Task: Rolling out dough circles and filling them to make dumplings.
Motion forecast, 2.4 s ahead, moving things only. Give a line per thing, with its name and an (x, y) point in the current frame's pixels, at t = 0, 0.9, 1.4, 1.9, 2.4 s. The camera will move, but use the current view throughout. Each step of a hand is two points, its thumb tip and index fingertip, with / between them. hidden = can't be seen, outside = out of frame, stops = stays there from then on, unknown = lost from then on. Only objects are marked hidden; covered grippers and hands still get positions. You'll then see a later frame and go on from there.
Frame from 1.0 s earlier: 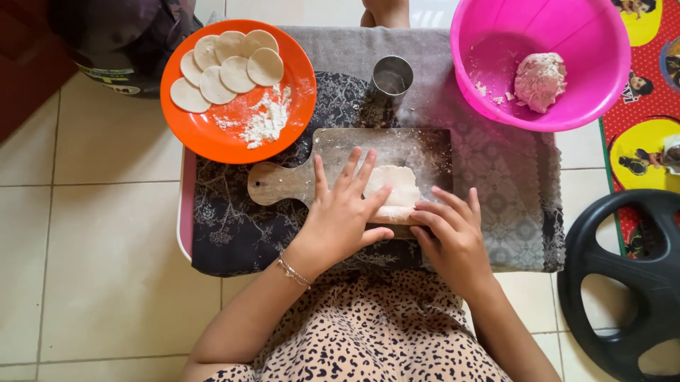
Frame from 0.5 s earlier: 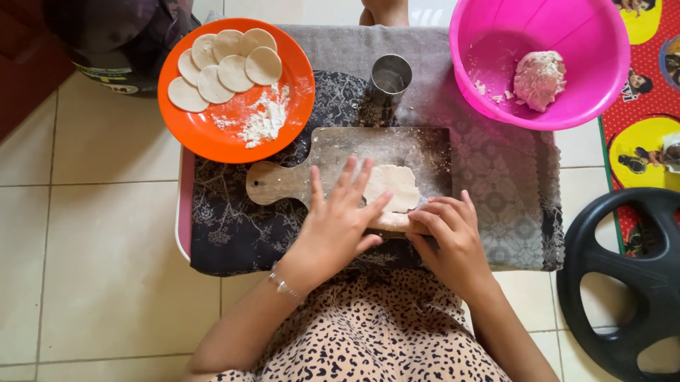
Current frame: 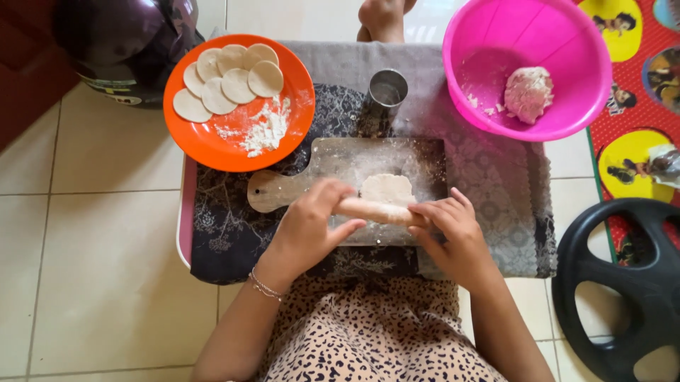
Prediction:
small wooden rolling pin: (380, 212) (376, 189) (372, 194) (375, 180) (373, 200)
left hand: (360, 226)/(354, 191) (353, 187)/(351, 165) (341, 203)/(342, 182) (346, 181)/(349, 169) (350, 217)/(351, 199)
right hand: (410, 230)/(410, 207) (421, 208)/(410, 188) (408, 208)/(405, 185) (410, 171)/(414, 148) (405, 211)/(416, 175)

